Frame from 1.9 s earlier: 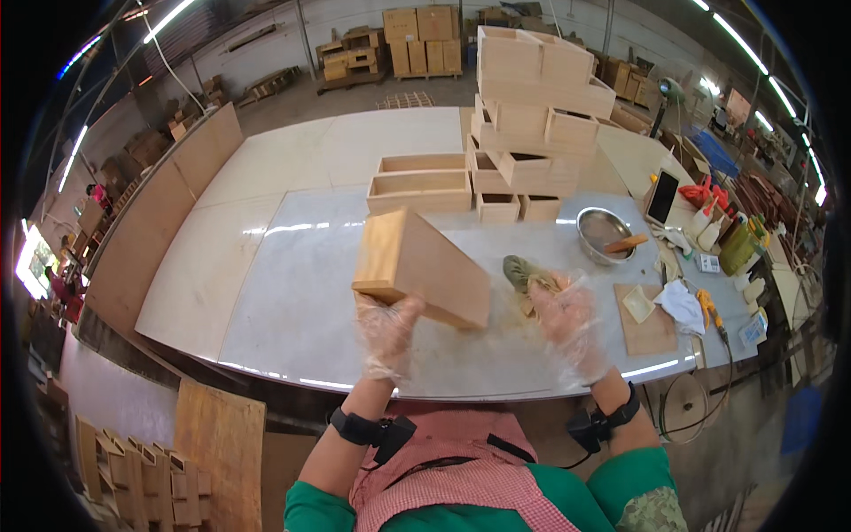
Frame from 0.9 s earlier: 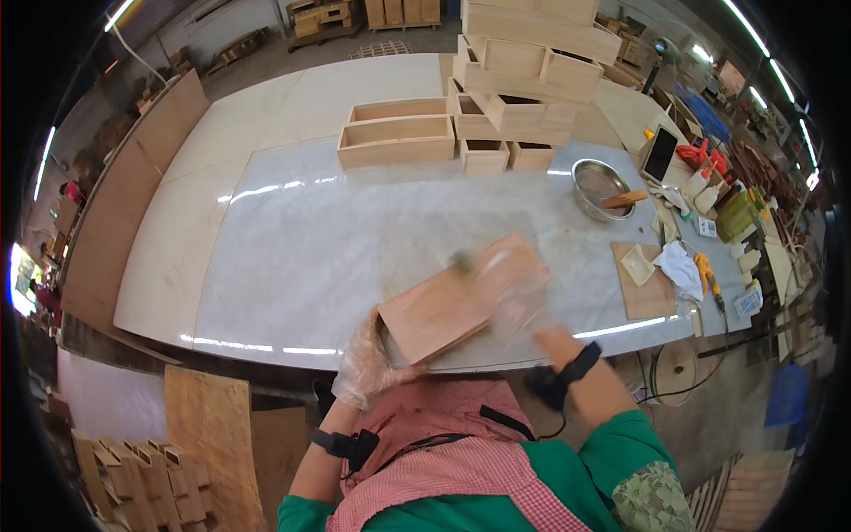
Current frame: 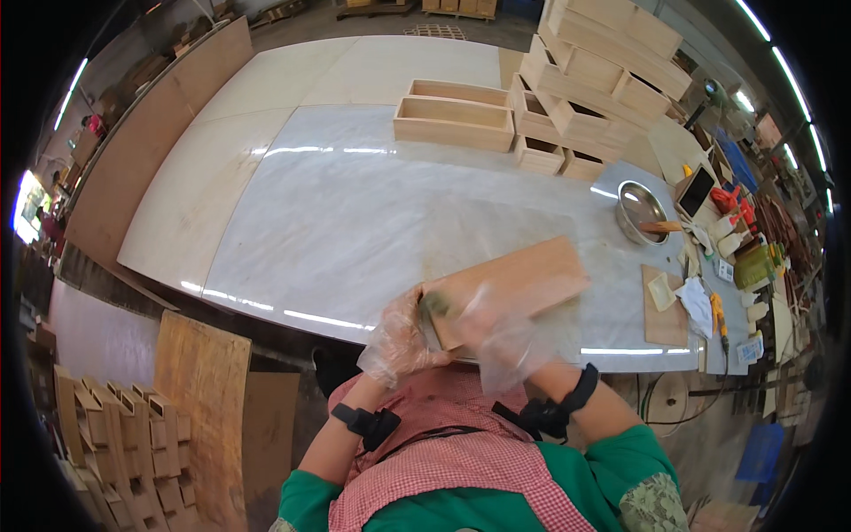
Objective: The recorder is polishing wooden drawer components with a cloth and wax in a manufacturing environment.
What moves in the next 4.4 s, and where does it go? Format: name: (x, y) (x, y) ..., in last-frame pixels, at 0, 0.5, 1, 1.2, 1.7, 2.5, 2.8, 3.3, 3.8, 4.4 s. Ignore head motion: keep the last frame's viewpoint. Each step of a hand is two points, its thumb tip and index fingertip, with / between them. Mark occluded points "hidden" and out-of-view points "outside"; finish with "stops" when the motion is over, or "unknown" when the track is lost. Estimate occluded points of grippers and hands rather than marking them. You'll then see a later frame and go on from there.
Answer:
rectangular wooden drawer box: (503, 290) (511, 291) (506, 291) (504, 289) (507, 290) (501, 264) (499, 263) (504, 267) (499, 270) (158, 357)
green polishing cloth wad: (436, 305) (441, 281) (535, 287) (436, 332) (512, 299) (569, 212) (560, 205) (553, 206) (536, 223) (512, 246)
left hand: (459, 336)/(442, 287) (462, 344)/(443, 288) (462, 346)/(438, 289) (466, 345)/(441, 289) (462, 350)/(437, 289) (452, 346)/(426, 290) (450, 342)/(427, 289) (452, 338)/(435, 293) (456, 317)/(433, 282) (227, 395)/(221, 328)
right hand: (466, 328)/(461, 314) (459, 317)/(462, 309) (531, 315)/(534, 318) (473, 348)/(483, 352) (533, 313)/(537, 311) (569, 225)/(571, 223) (561, 220)/(565, 219) (557, 224)/(561, 220) (578, 243)/(574, 236) (520, 248)/(519, 243)

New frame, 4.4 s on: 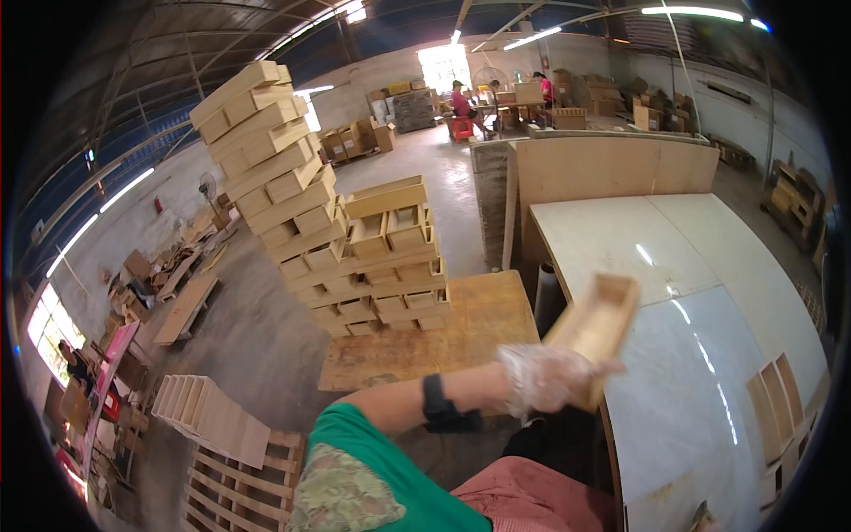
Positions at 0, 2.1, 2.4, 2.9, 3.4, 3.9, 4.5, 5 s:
rectangular wooden drawer box: (592, 335) (379, 205) (396, 210) hidden hidden hidden hidden hidden
green polishing cloth wad: (699, 516) hidden (681, 518) outside outside outside hidden hidden
rectangular wooden drawer box: (766, 416) (766, 416) (766, 416) (766, 416) (762, 409) (741, 405) outside outside
rectangular wooden drawer box: (786, 394) (786, 394) (786, 394) (786, 394) (784, 390) (766, 370) (714, 513) (704, 512)
left hand: (562, 391)/(610, 366) (445, 213)/(435, 193) (536, 263)/(534, 241) (724, 384)/(734, 365) (766, 400)/(777, 385) (745, 375)/(747, 372) (688, 499)/(711, 478) (668, 489)/(679, 464)

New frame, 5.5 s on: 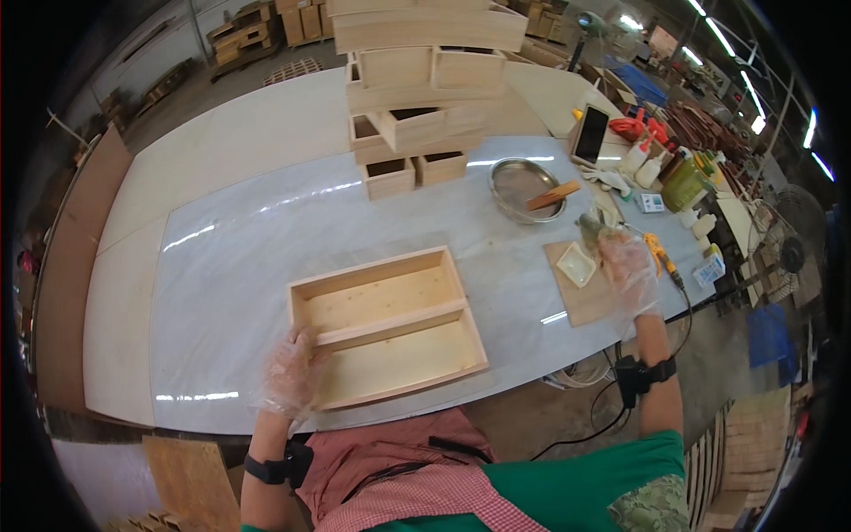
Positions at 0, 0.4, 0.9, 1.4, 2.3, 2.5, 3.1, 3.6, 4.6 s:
green polishing cloth wad: (592, 231) (539, 205) (518, 208) (542, 226) (448, 255) (447, 250) (301, 294) (304, 342) (345, 336)
left hand: (318, 357)/(310, 330) (322, 362)/(314, 347) (321, 368)/(313, 352) (323, 361)/(316, 347) (323, 363)/(323, 348) (323, 362)/(325, 349) (341, 354)/(339, 340) (330, 364)/(292, 334) (356, 422)/(310, 354)
right hand: (599, 261)/(594, 237) (555, 210)/(554, 209) (531, 206)/(533, 207) (542, 233)/(537, 225) (461, 256)/(462, 249) (455, 252)/(457, 249) (310, 295)/(319, 287) (320, 343)/(314, 336) (363, 342)/(361, 340)

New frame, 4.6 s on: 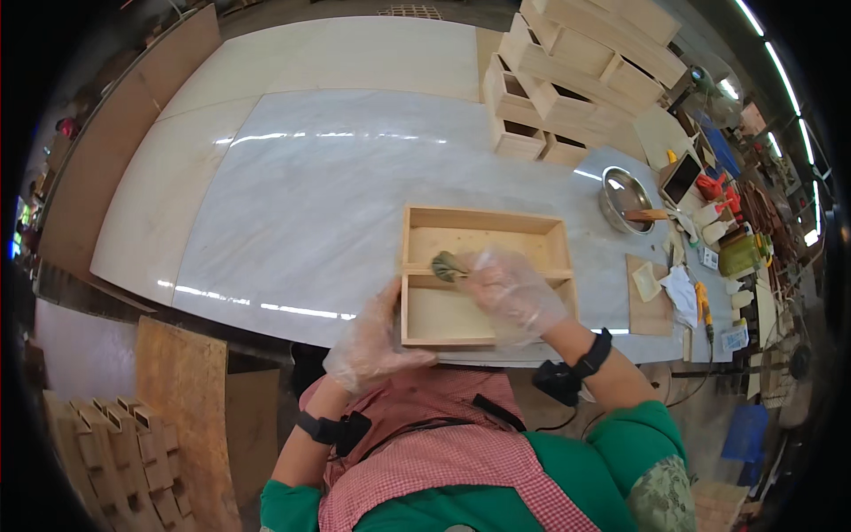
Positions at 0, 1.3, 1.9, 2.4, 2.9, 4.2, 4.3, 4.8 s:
green polishing cloth wad: (448, 267) (568, 333) (408, 281) (471, 342) (567, 329) (562, 263) (571, 265) (597, 284)
rectangular wooden drawer box: (485, 241) (485, 241) (485, 241) (485, 241) (485, 241) (493, 244) (504, 245) (512, 239)
left hand: (436, 356)/(409, 273) (430, 345)/(412, 279) (429, 345)/(409, 289) (435, 354)/(439, 312) (425, 347)/(422, 325) (426, 351)/(422, 331) stops
right hand: (468, 278)/(461, 277) (586, 349)/(579, 329) (430, 299)/(429, 296) (493, 355)/(483, 342) (576, 333)/(571, 323) (576, 270)/(568, 262) (589, 275)/(582, 261) (602, 297)/(600, 281)

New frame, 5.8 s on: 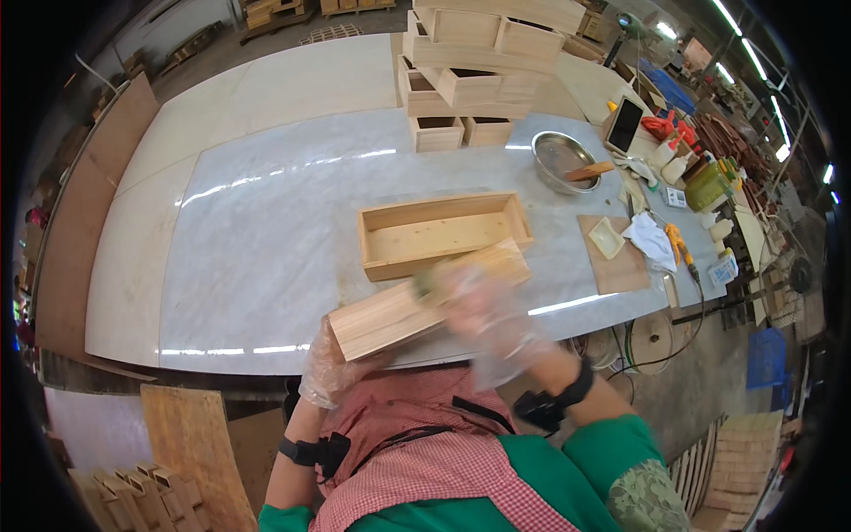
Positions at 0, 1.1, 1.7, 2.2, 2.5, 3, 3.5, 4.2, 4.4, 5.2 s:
green polishing cloth wad: (428, 286) (432, 285) (355, 299) (335, 340) (372, 326) (420, 320) (513, 264) (533, 250) (542, 243) (417, 190)
rectangular wooden drawer box: (428, 301) (431, 300) (440, 298) (436, 298) (434, 301) (432, 299) (431, 298) (424, 299) (397, 304) (394, 261)
left hand: (388, 357)/(355, 314) (389, 354)/(356, 309) (399, 350)/(369, 301) (394, 357)/(373, 309) (389, 354)/(366, 309) (388, 355)/(357, 310) (386, 354)/(358, 307) (381, 363)/(351, 313) (349, 363)/(304, 294) (407, 314)/(358, 235)
right hand: (432, 300)/(434, 287) (448, 295)/(440, 283) (376, 314)/(370, 300) (365, 346)/(343, 334) (395, 340)/(395, 332) (454, 327)/(443, 310) (516, 285)/(511, 276) (536, 260)/(536, 258) (543, 260)/(540, 251) (461, 252)/(438, 219)

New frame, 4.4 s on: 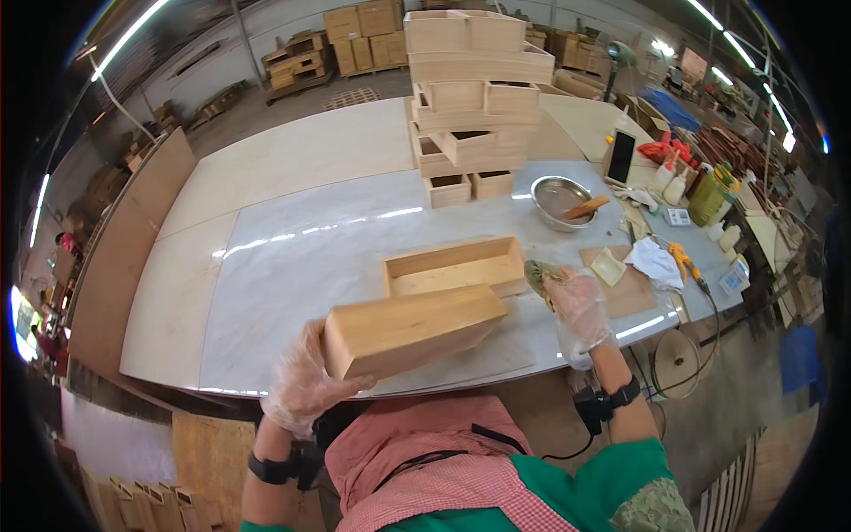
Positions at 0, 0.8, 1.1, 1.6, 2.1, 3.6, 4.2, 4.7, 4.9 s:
green polishing cloth wad: (540, 277) (419, 236) (363, 281) (405, 220) (427, 231) (532, 240) (521, 316) (433, 358) (520, 294)
rectangular wooden drawer box: (415, 331) (409, 293) (407, 301) (413, 290) (403, 287) (466, 289) (454, 343) (434, 354) (450, 348)
left hand: (373, 378)/(339, 323) (420, 334)/(382, 275) (421, 339)/(389, 278) (425, 333)/(385, 273) (416, 337)/(378, 274) (460, 335)/(427, 281) (488, 366)/(469, 307) (391, 408)/(356, 362) (419, 400)/(388, 361)
right hand: (542, 291)/(539, 284) (453, 279)/(436, 256) (404, 296)/(390, 281) (428, 253)/(417, 242) (441, 241)/(431, 224) (540, 248)/(535, 231) (523, 327)/(528, 315) (456, 372)/(454, 361) (516, 308)/(512, 292)

